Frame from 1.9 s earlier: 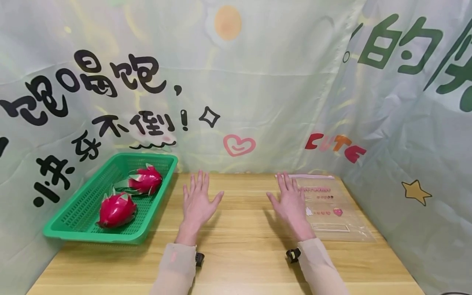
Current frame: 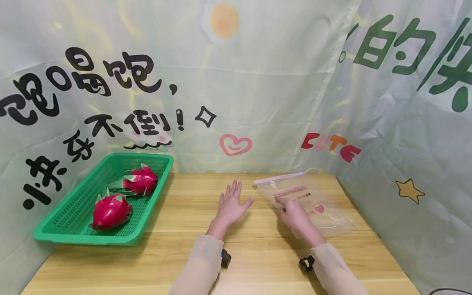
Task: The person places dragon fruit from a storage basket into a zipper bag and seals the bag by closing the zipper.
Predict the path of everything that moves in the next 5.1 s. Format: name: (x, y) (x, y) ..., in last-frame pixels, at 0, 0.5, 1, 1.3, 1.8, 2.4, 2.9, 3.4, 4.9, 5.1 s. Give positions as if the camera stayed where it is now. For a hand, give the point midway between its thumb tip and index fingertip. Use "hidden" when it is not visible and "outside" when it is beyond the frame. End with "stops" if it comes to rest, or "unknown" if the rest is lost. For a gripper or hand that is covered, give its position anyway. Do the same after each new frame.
clear zipper bag: (305, 206) (292, 206) (279, 207) (276, 209) (267, 209) (260, 205) (259, 204) (260, 204) (234, 203) (234, 203)
left hand: (250, 189) (244, 184) (241, 187) (240, 187) (234, 183) (233, 178) (239, 181) (247, 186) (215, 183) (216, 187)
right hand: (284, 205) (274, 207) (264, 215) (259, 220) (261, 202) (260, 173) (258, 164) (255, 167) (229, 191) (228, 192)

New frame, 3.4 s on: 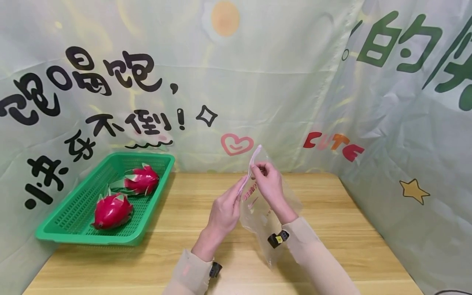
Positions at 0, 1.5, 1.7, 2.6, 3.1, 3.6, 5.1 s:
clear zipper bag: (262, 205) (235, 204) (235, 204) (247, 203) (242, 195) (242, 200) (246, 198)
left hand: (248, 186) (216, 183) (217, 187) (220, 190) (206, 189) (200, 192) (196, 178)
right hand: (256, 166) (230, 191) (230, 192) (248, 189) (265, 186) (270, 188) (255, 184)

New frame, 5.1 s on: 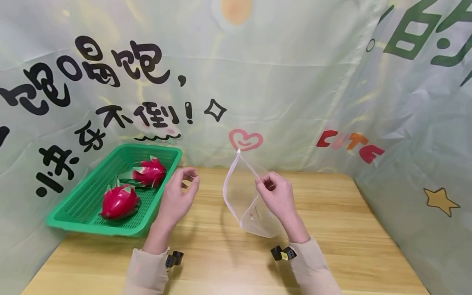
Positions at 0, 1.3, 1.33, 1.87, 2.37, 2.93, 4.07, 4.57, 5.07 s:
pink dragon fruit: (119, 202) (119, 202) (119, 202) (119, 202) (121, 202) (121, 201) (121, 200) (121, 197) (125, 188)
left hand: (201, 175) (142, 179) (141, 179) (135, 182) (137, 193) (138, 197) (135, 196) (132, 192) (135, 184)

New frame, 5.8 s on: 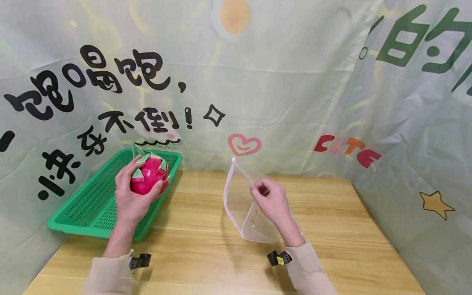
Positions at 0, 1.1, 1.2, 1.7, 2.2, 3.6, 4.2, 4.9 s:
clear zipper bag: (249, 205) (249, 207) (248, 207) (248, 210) (249, 214) (252, 213) (258, 218) (263, 216)
pink dragon fruit: (149, 175) (196, 175) (199, 176) (215, 178) (224, 180) (234, 191) (233, 199) (236, 203)
left hand: (154, 173) (198, 172) (201, 172) (219, 175) (229, 181) (242, 197) (243, 202) (245, 203)

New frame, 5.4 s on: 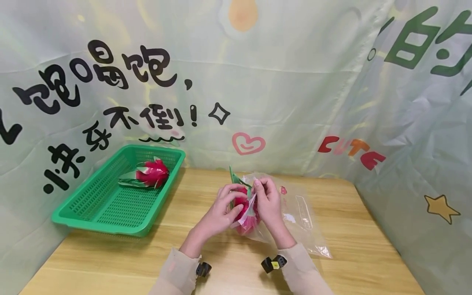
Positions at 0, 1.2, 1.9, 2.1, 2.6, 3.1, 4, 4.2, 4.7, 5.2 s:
clear zipper bag: (282, 216) (276, 216) (256, 209) (254, 207) (247, 205) (243, 205) (243, 204) (242, 205) (237, 209) (237, 208)
pink dragon fruit: (244, 210) (246, 207) (244, 202) (242, 201) (239, 204) (237, 211) (242, 215) (240, 221) (232, 229) (234, 228)
left hand: (248, 202) (235, 200) (229, 191) (227, 187) (221, 181) (219, 181) (214, 178) (213, 178) (209, 175) (208, 173)
right hand: (259, 184) (268, 180) (271, 179) (272, 179) (273, 179) (272, 179) (282, 174) (283, 174) (281, 176) (275, 178)

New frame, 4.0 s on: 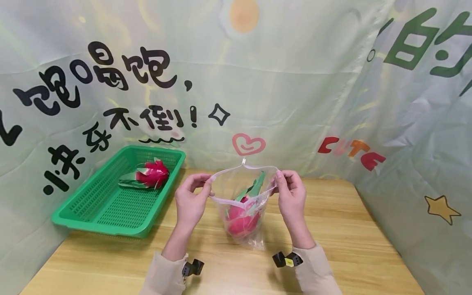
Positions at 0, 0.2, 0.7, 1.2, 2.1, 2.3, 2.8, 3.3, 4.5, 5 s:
pink dragon fruit: (242, 216) (240, 222) (232, 230) (234, 229) stops
left hand: (214, 179) (213, 179) (208, 176) (208, 174) (191, 173) (182, 171) (172, 167) (167, 157) (170, 163) (165, 172)

